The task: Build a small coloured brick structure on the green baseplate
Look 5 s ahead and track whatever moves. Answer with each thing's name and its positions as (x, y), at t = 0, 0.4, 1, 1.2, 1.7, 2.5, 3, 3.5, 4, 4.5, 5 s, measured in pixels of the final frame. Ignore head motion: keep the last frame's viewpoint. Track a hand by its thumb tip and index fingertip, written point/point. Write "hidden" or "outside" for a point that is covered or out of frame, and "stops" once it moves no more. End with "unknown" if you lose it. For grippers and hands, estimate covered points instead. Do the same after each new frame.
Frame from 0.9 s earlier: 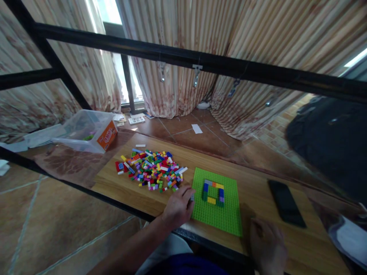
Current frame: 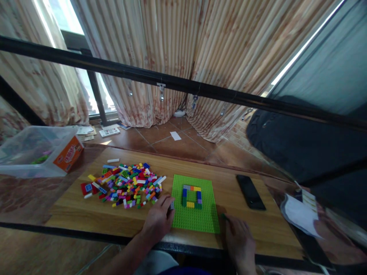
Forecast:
grey brick: (172, 205) (172, 206) (172, 205) (172, 205) (172, 205) (173, 205) (173, 207) (186, 195) (190, 193) (190, 189) (190, 192)
dark green brick: (224, 216) (224, 217) (222, 215) (217, 205) (198, 193) (193, 193) (195, 192) stops
left hand: (171, 209)/(176, 200) (170, 209)/(175, 201) (170, 208)/(175, 201) (170, 208)/(175, 200) (171, 209)/(176, 201) (173, 209)/(176, 200) (173, 208)/(177, 201) (185, 198)/(189, 192) (189, 197)/(195, 189) (188, 200)/(192, 193) (189, 197)/(192, 189)
right hand: (227, 222)/(225, 216) (227, 225)/(223, 221) (226, 219)/(224, 215) (219, 209)/(217, 204) (198, 194)/(195, 191) (194, 187)/(200, 182) (195, 186)/(199, 181) (205, 185)/(201, 182) (205, 186)/(200, 184) stops

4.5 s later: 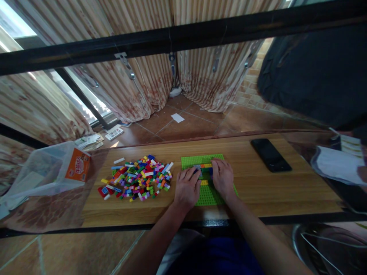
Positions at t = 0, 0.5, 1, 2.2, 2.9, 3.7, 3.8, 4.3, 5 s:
left hand: (199, 181)/(202, 173) (200, 177)/(202, 169) (198, 176)/(200, 168) (200, 176)/(202, 170) (199, 176)/(200, 170) (206, 184)/(201, 172) (206, 184)/(202, 172) (208, 186)/(203, 172) (206, 187)/(201, 174)
right hand: (214, 162)/(209, 163) (213, 163)/(209, 164) (212, 164)/(209, 164) (212, 165)/(208, 164) (212, 165)/(209, 164) (213, 165)/(209, 164) (213, 165)/(209, 164) (213, 166)/(209, 164) (210, 170)/(206, 167)

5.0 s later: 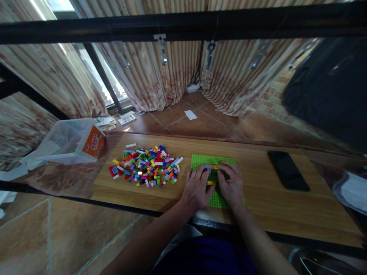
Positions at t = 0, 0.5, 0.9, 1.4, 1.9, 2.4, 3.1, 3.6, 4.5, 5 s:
right hand: (221, 171)/(217, 168) (216, 174)/(208, 170) (216, 176)/(208, 171) (222, 175)/(213, 168) (222, 175)/(213, 172) (219, 175)/(211, 171) (224, 173)/(217, 166) (227, 171)/(221, 167) (220, 170)/(219, 168) (220, 170)/(218, 165)

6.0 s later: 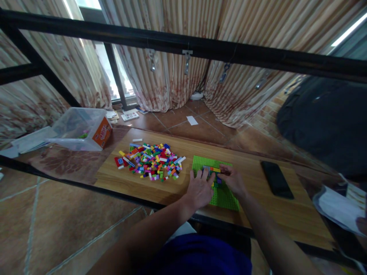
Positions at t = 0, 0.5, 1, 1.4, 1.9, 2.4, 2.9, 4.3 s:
long red brick: hidden hidden hidden hidden (181, 164) (176, 179) (174, 178) (178, 177)
small white brick: hidden hidden hidden hidden (184, 161) (179, 179) (178, 180) hidden
left hand: (213, 189)/(215, 174) (212, 189)/(215, 174) (181, 195)/(186, 188) (178, 192)/(181, 190) (176, 190)/(180, 189) (176, 185)/(178, 185) (173, 182)/(175, 184) (169, 179)/(171, 182)
right hand: (217, 174)/(218, 166) (217, 173)/(217, 167) (191, 168)/(187, 163) (162, 162)/(160, 158) (181, 160)/(179, 160) (177, 180)/(175, 178) stops

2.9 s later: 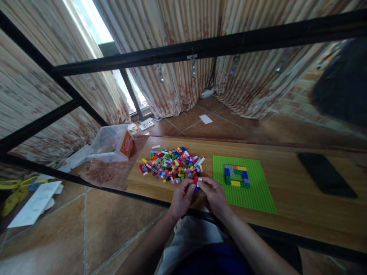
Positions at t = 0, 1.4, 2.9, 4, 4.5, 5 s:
red brick: hidden hidden hidden (193, 162) (231, 178) (255, 180)
right hand: (197, 181)/(196, 181) (198, 179)/(197, 179) (176, 162)/(171, 160) (191, 161)/(188, 161) (230, 179)/(230, 175) (255, 182)/(254, 180)

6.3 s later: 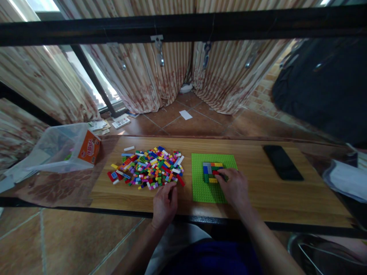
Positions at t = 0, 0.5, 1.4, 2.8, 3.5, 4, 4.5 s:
left hand: (175, 189)/(176, 184) (175, 189)/(177, 185) (176, 189)/(178, 185) (180, 196)/(183, 196) (181, 196)/(183, 199) stops
right hand: (217, 173)/(216, 173) (216, 172)/(214, 171) (216, 168)/(223, 161) (192, 183)/(190, 178) (166, 171)/(165, 167) (159, 168)/(156, 165) (168, 172)/(164, 167)

